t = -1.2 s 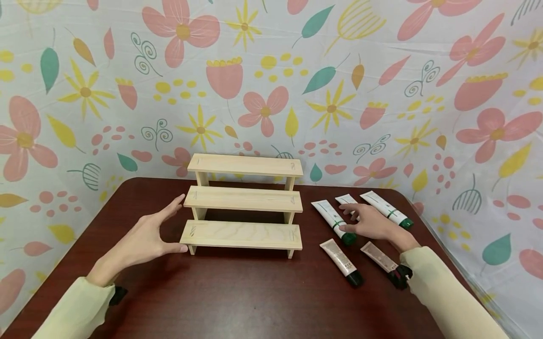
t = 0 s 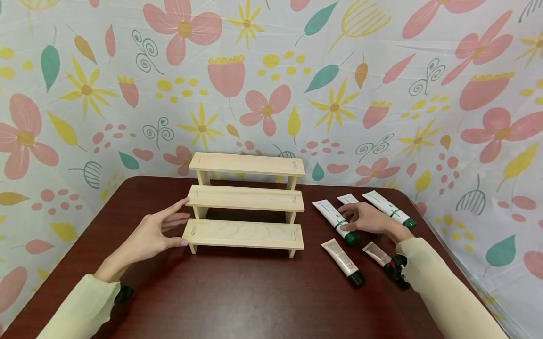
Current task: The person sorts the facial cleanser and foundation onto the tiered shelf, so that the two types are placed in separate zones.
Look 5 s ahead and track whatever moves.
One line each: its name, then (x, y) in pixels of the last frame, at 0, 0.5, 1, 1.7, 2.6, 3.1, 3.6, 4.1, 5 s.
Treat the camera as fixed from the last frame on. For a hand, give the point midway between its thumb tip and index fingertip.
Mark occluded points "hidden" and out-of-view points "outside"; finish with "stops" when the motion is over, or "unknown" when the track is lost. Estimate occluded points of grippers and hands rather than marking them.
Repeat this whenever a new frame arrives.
white cleanser tube with green cap: (335, 221) (334, 221) (332, 220) (332, 220) (333, 218) (332, 214) (333, 211) (333, 206) (333, 189)
right hand: (348, 218) (347, 217) (345, 217) (345, 220) (345, 220) (344, 216) (345, 213) (343, 211) (344, 193)

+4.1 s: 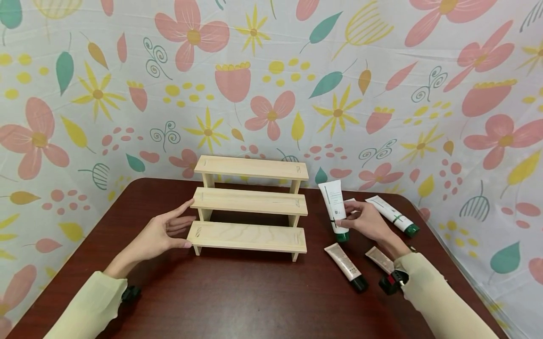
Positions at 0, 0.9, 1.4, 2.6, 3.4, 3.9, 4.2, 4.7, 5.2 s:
white cleanser tube with green cap: (336, 210) (337, 192) (328, 177) (277, 153) (242, 136) (228, 135) (224, 135) stops
right hand: (346, 215) (347, 196) (337, 183) (284, 161) (250, 143) (236, 141) (232, 141) stops

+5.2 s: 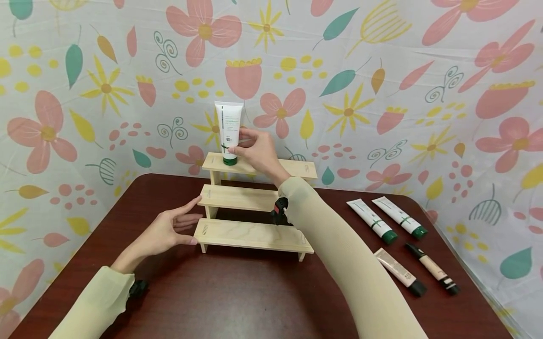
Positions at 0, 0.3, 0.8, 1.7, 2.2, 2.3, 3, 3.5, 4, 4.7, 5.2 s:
right hand: (240, 140) (239, 140) (244, 141) (313, 182) (352, 192) (356, 195) (376, 207) (387, 215) (391, 219) (388, 217) (384, 218)

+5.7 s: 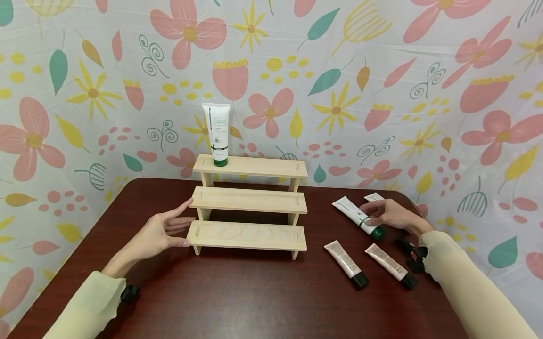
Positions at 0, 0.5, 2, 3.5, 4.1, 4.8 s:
white cleanser tube with green cap: (358, 218) (355, 218) (353, 218) (343, 215) (336, 204) (330, 200)
right hand: (372, 216) (370, 216) (366, 219) (356, 218) (349, 208) (342, 205)

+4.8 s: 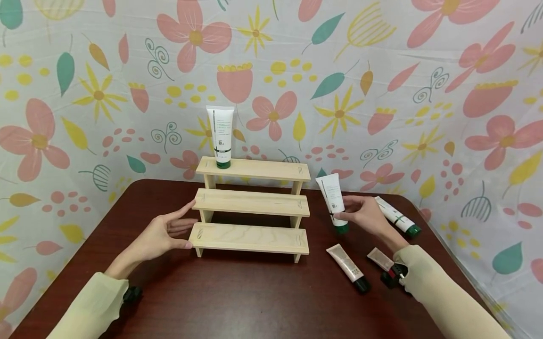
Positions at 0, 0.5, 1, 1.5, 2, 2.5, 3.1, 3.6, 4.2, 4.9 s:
white cleanser tube with green cap: (333, 202) (334, 197) (334, 187) (329, 175) (318, 160) (298, 149) (274, 140) (262, 138) (259, 139) (256, 138)
right hand: (344, 208) (343, 202) (345, 192) (339, 179) (327, 166) (307, 155) (283, 145) (270, 144) (267, 144) (266, 143)

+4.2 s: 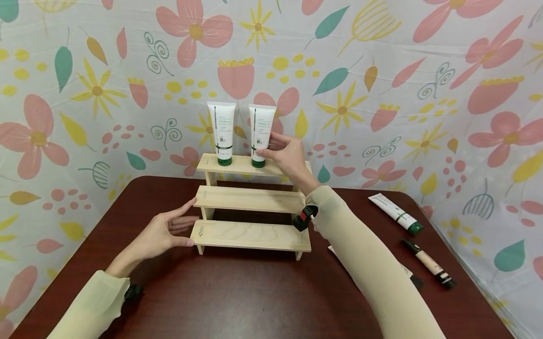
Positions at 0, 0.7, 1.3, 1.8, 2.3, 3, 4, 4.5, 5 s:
right hand: (269, 141) (267, 140) (268, 142) (288, 151) (313, 167) (352, 187) (384, 202) (397, 204) (401, 205)

